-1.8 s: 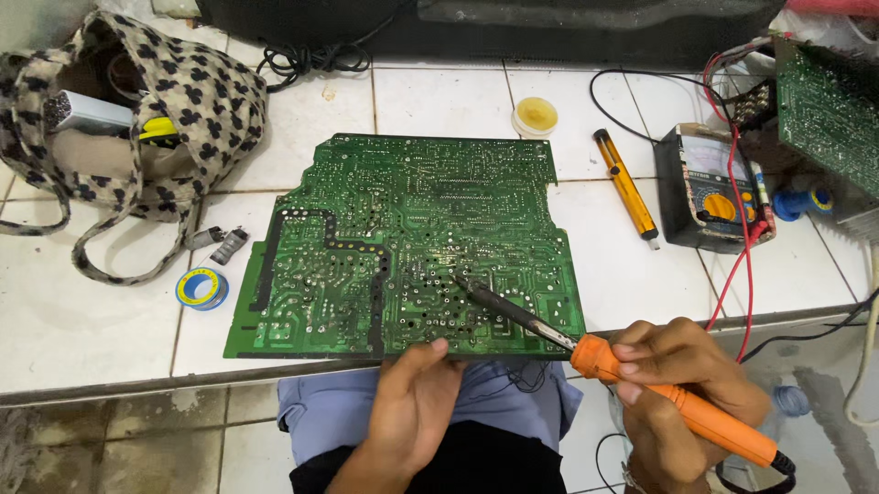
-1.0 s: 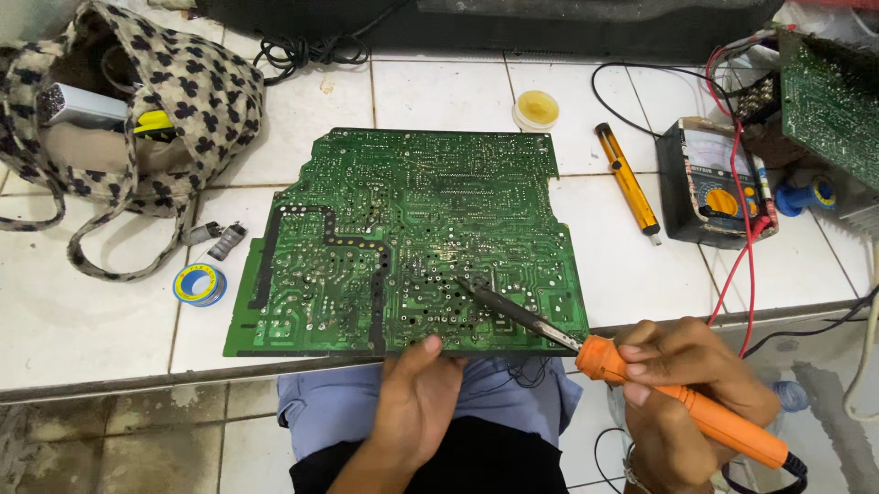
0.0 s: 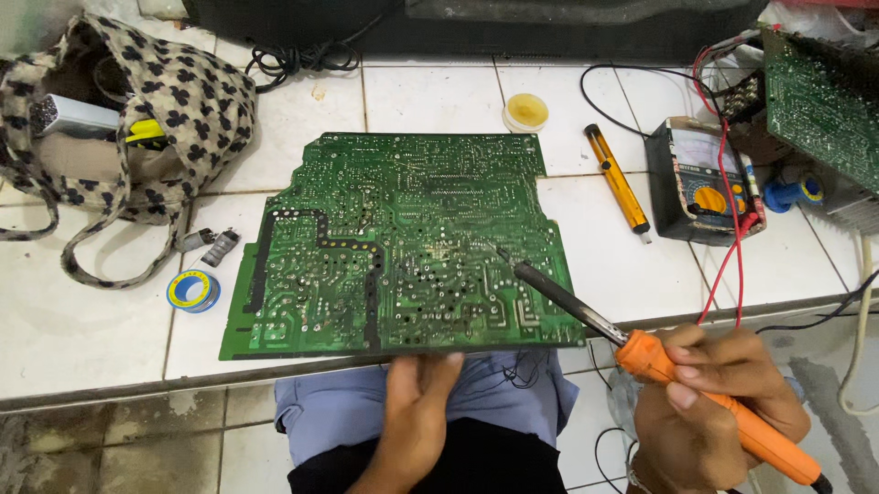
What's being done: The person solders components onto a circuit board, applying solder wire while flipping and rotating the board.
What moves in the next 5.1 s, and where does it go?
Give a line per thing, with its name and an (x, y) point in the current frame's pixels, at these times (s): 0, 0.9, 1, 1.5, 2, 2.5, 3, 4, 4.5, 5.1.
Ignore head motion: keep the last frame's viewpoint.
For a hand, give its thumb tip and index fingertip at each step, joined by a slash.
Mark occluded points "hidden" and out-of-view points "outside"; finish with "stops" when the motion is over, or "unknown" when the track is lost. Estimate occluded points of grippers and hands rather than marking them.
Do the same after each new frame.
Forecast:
large green circuit board: (409, 247) (397, 183) (397, 188) (400, 186) (400, 186) (400, 186) (416, 197) (429, 233) (429, 233) (404, 234)
orange-handled soldering iron: (646, 357) (660, 370) (663, 374) (659, 367) (656, 360) (670, 363) (690, 360) (704, 370) (728, 377) (694, 371)
small dark capacitor: hidden hidden hidden (279, 304) (268, 285) (256, 267) (245, 248) stops
left hand: (456, 365)/(447, 341) (394, 316)/(423, 289) (393, 325)/(417, 298) (279, 322)/(273, 303) (451, 362)/(455, 327) (473, 305)/(446, 306) (466, 301)/(455, 323) (477, 369)/(475, 403) (518, 362)/(531, 372) (441, 347)/(456, 296)
right hand: (683, 400)/(693, 389) (699, 414)/(704, 412) (702, 417)/(707, 413) (697, 402)/(705, 408) (690, 404)/(699, 399) (700, 408)/(710, 406) (721, 400)/(727, 409) (734, 416)/(744, 418) (758, 423)/(767, 433) (726, 411)/(733, 421)

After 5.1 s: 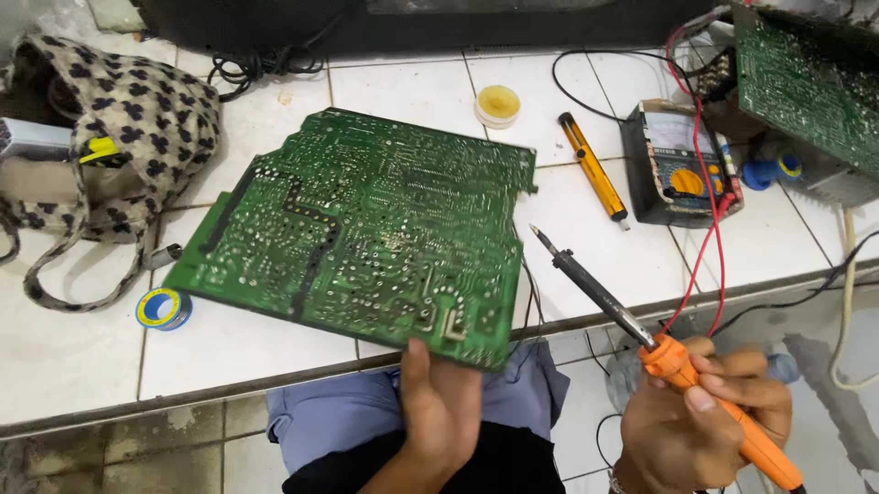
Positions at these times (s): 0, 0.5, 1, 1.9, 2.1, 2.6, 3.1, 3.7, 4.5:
large green circuit board: (374, 236) (379, 249) (414, 230) (397, 224) (396, 221) (394, 221) (393, 222) (394, 207) (395, 206)
orange-handled soldering iron: (669, 360) (640, 354) (627, 333) (519, 250) (508, 255) (505, 255) (498, 210) (483, 152) (485, 155)
left hand: (413, 349)/(430, 295) (416, 400)/(399, 350) (272, 331)/(343, 306) (375, 327)/(365, 304) (389, 337)/(363, 296) (396, 343)/(368, 300) (393, 344)/(366, 296) (385, 324)/(360, 263) (382, 320)/(358, 262)
right hand: (700, 399)/(708, 408) (670, 394)/(680, 400) (662, 369)/(671, 368) (539, 251)/(548, 249) (531, 257)/(538, 260) (525, 259)/(536, 259) (524, 211)/(526, 208) (511, 143)/(510, 143) (510, 142)/(511, 142)

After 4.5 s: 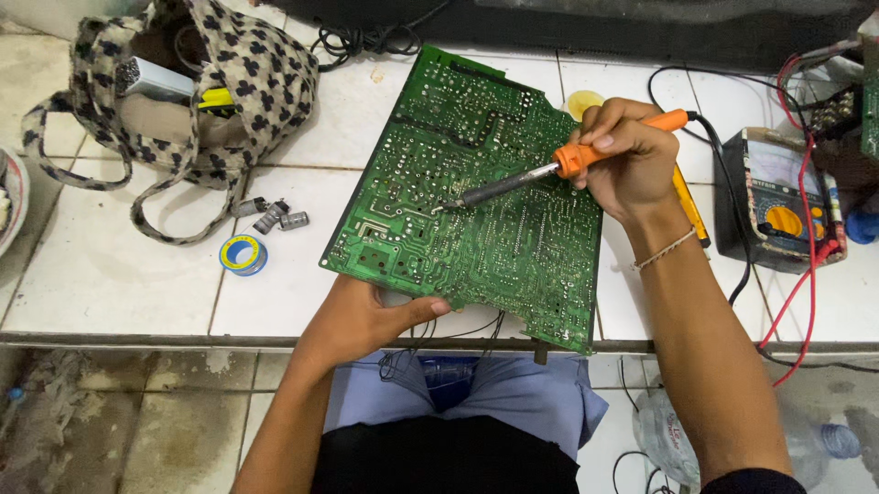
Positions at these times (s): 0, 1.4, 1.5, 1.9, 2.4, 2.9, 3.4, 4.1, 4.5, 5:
left hand: (446, 308)/(428, 247) (450, 320)/(434, 266) (428, 324)/(420, 295) (414, 269)/(425, 247) (416, 271)/(428, 260) (414, 271)/(430, 267) (417, 276)/(427, 258) (415, 267)/(424, 246) (385, 279)/(406, 266) (366, 294)/(342, 305)

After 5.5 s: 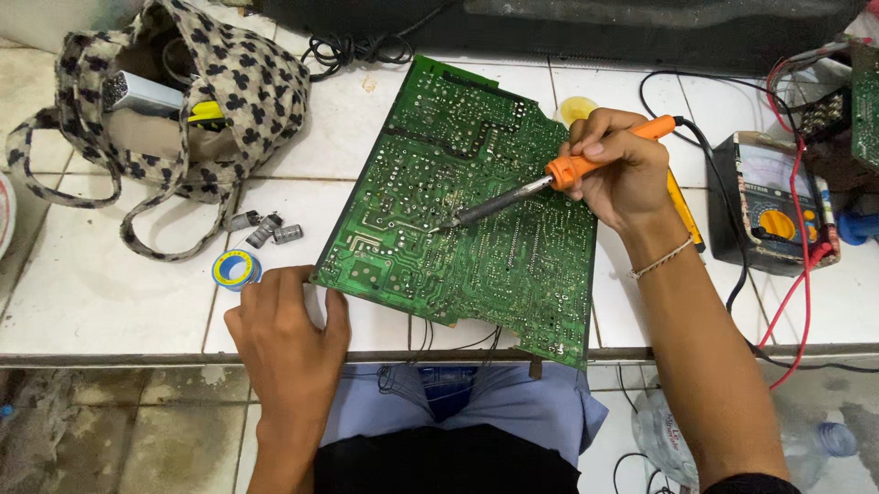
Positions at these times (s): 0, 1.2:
left hand: (330, 298)/(317, 283) (389, 305)/(304, 250)

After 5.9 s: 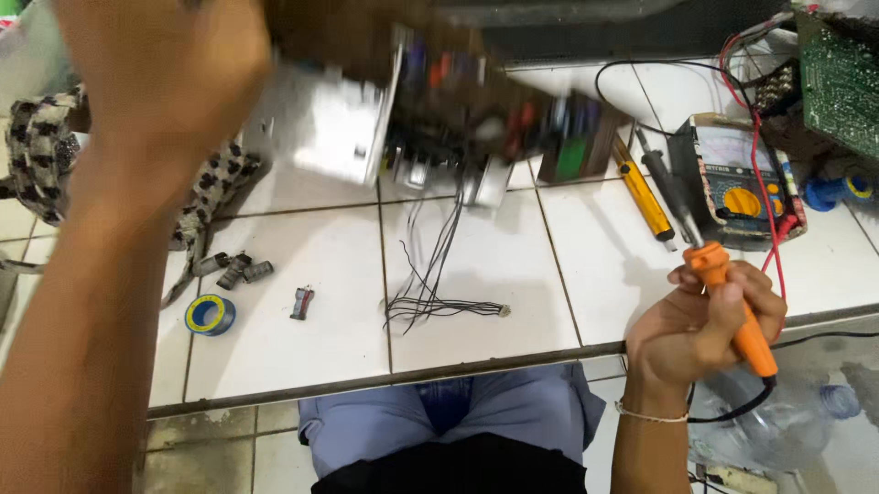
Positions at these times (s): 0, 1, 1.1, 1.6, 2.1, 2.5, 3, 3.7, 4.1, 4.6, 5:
large green circuit board: hidden (404, 283) (405, 283) (382, 268) (377, 248) (404, 252) (416, 252) stops
orange-handled soldering iron: (707, 263) (687, 257) (689, 256) (690, 259) (689, 262) (642, 345) (638, 369) (633, 353) (641, 352) (634, 349) (631, 355)
blue and yellow solder wire spool: (210, 316) (210, 316) (210, 316) (210, 316) (210, 316) (210, 316) (210, 316) (210, 316) (210, 316) (218, 326) (441, 325)
right hand: (731, 291)/(738, 294) (713, 281)/(720, 283) (713, 281)/(719, 284) (717, 282)/(720, 284) (714, 288)/(715, 287) (679, 370)/(679, 368) (675, 394)/(676, 392) (669, 372)/(669, 375) (678, 369)/(678, 374) (672, 367)/(672, 372) (666, 372)/(666, 377)

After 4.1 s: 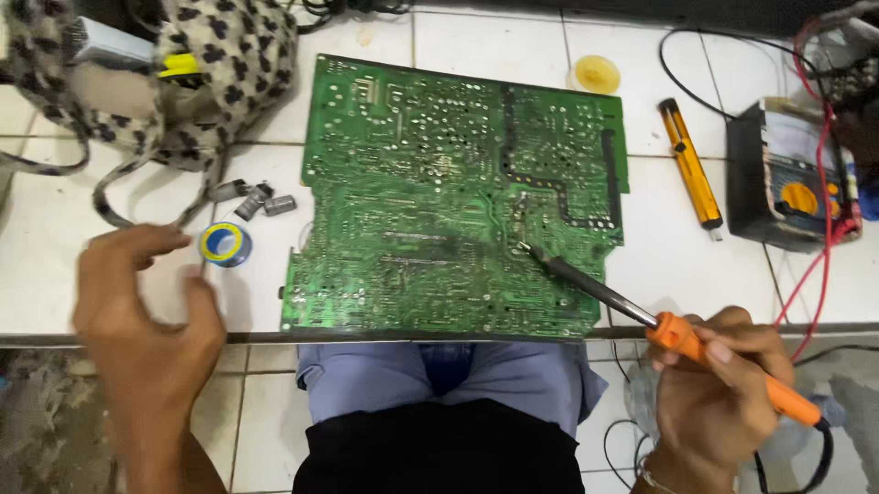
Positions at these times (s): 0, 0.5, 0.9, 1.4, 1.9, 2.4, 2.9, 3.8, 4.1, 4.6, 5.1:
orange-handled soldering iron: (674, 335) (667, 331) (665, 337) (687, 339) (677, 354) (729, 352) (693, 365) (665, 347) (664, 346) (659, 336) (659, 341)
blue and yellow solder wire spool: (225, 244) (236, 261) (487, 284) (521, 287) (589, 377) (539, 378) (472, 314) (458, 268) (458, 271) (460, 273) (465, 280)
left hand: (188, 286)/(185, 254) (267, 279)/(225, 247) (480, 310)/(494, 267) (510, 324)/(525, 308) (573, 415)/(580, 400) (577, 417)/(526, 390) (502, 319)/(466, 331) (469, 249)/(454, 274) (467, 252)/(454, 276) (469, 255)/(452, 278) (478, 262)/(463, 284)
right hand: (712, 355)/(712, 360) (707, 352)/(706, 357) (701, 357)/(700, 362) (726, 412)/(710, 397) (597, 413)/(612, 413) (649, 423)/(647, 419) (697, 430)/(680, 417) (700, 365)/(704, 367) (697, 365)/(704, 368) (694, 358)/(696, 357) (691, 359)/(697, 364)

